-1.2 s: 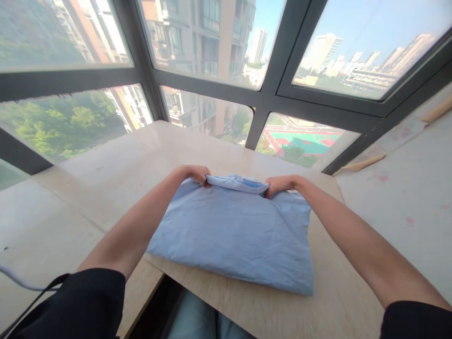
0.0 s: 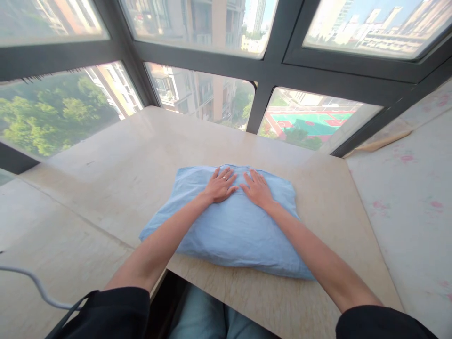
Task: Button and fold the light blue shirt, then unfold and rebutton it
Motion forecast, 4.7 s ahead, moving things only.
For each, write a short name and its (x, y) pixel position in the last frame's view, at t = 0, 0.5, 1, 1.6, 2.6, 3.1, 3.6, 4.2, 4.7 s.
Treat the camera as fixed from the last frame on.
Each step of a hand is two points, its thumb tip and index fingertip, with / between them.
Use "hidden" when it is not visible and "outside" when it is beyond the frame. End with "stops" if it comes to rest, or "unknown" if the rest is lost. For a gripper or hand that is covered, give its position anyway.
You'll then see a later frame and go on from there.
light blue shirt: (232, 218) (234, 217) (232, 214) (231, 220) (231, 228) (231, 231) (230, 222) stops
left hand: (238, 186)/(238, 174) (210, 183)/(208, 171) (180, 182)/(172, 180) (156, 231)/(149, 220) (140, 246)/(143, 233) (158, 224)/(155, 213) (234, 209)/(227, 191) (203, 205)/(196, 189) (198, 204)/(189, 190)
right hand: (243, 184)/(244, 172) (263, 187)/(267, 178) (278, 196)/(285, 184) (313, 256)/(319, 242) (323, 296)/(325, 294) (322, 268)/(320, 258) (236, 213)/(244, 198) (264, 221)/(275, 207) (271, 221)/(284, 210)

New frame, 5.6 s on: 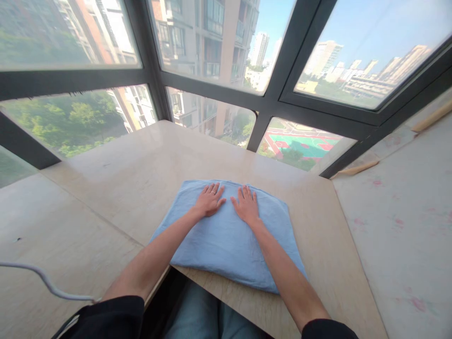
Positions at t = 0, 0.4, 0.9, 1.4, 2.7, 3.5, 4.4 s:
left hand: (225, 199)/(223, 187) (231, 197)/(226, 187) (234, 195)/(230, 184) (236, 192)/(230, 183) (199, 195)/(194, 185) (198, 245)/(193, 224) (145, 251)/(143, 244)
right hand: (232, 197)/(240, 188) (234, 197)/(245, 188) (235, 196)/(245, 188) (237, 196)/(245, 188) (267, 207)/(272, 198) (249, 261)/(255, 238) (270, 263)/(272, 243)

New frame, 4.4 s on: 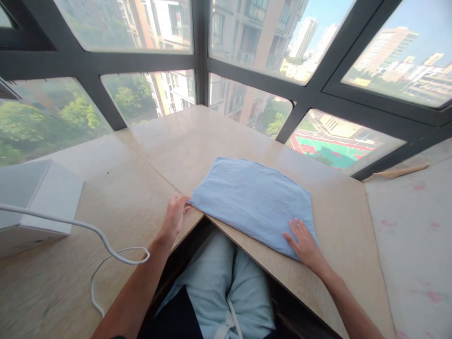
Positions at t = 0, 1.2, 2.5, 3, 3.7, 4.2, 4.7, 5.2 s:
light blue shirt: (254, 202) (260, 203) (273, 196) (276, 202) (291, 199) (292, 208) (290, 208) (289, 211)
left hand: (189, 196)/(185, 193) (212, 179)/(211, 179) (289, 216)/(297, 194) (293, 227)/(297, 201) (258, 209)/(271, 193) (295, 241)/(303, 238) (289, 247)/(292, 244) (314, 253)/(309, 237)
right hand: (284, 235)/(287, 222) (259, 175)/(262, 170) (291, 160)/(278, 162) (272, 172)/(275, 169) (294, 169)/(299, 167) (307, 191)/(311, 190) (305, 195)/(307, 193) (307, 194)/(307, 191)

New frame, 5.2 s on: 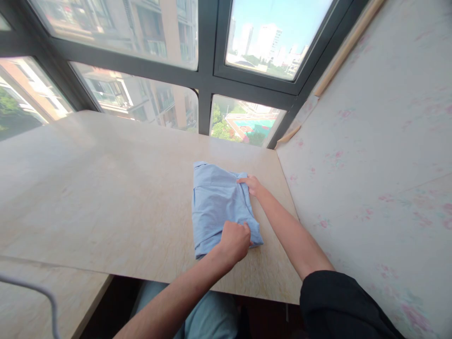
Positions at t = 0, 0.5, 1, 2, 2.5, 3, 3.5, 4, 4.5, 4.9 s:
light blue shirt: (225, 207) (222, 210) (223, 210) (221, 212) (225, 212) (227, 212) (230, 214) (230, 214) (233, 214) (234, 214)
left hand: (251, 242)/(245, 226) (258, 239)/(249, 223) (258, 242)/(252, 219) (203, 251)/(198, 224) (196, 250)/(214, 234) (201, 264)/(214, 248) (219, 198)/(217, 184) (226, 205)/(224, 189) (226, 208)/(226, 193) (229, 238)/(227, 219)
right hand: (237, 182)/(237, 178) (229, 179)/(227, 174) (212, 171)/(212, 163) (202, 186)/(207, 175) (228, 208)/(233, 196) (234, 196)/(239, 188) (238, 181)/(242, 188) (242, 176)/(244, 183) (238, 181)/(241, 184) (239, 182)/(241, 184)

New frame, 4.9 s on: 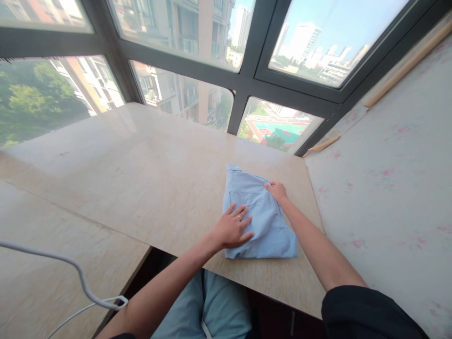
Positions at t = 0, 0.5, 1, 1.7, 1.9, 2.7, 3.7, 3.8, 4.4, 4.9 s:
left hand: (253, 236)/(251, 218) (251, 269)/(255, 247) (259, 276)/(256, 252) (232, 254)/(230, 258) (228, 254)/(229, 258) (250, 267)/(250, 244) (250, 226)/(248, 212) (250, 226)/(248, 212) (252, 229)/(247, 211) (254, 230)/(248, 211)
right hand: (264, 185)/(265, 187) (251, 181)/(252, 172) (228, 187)/(228, 174) stops

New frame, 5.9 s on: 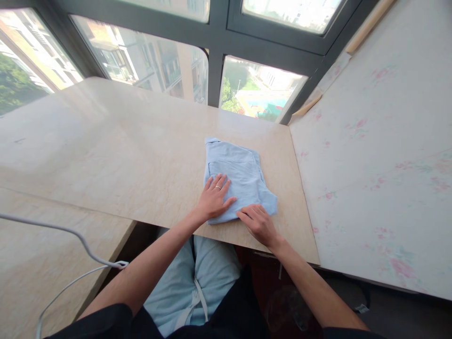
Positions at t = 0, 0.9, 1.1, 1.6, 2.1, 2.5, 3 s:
light blue shirt: (237, 183) (236, 183) (237, 185) (238, 187) (243, 189) (243, 191) (259, 198)
right hand: (240, 216)/(235, 215) (265, 186)/(266, 179) (249, 162)/(253, 158) (250, 156)/(252, 160) (259, 162)/(261, 166) (260, 178)/(264, 169) (257, 203)/(258, 189)

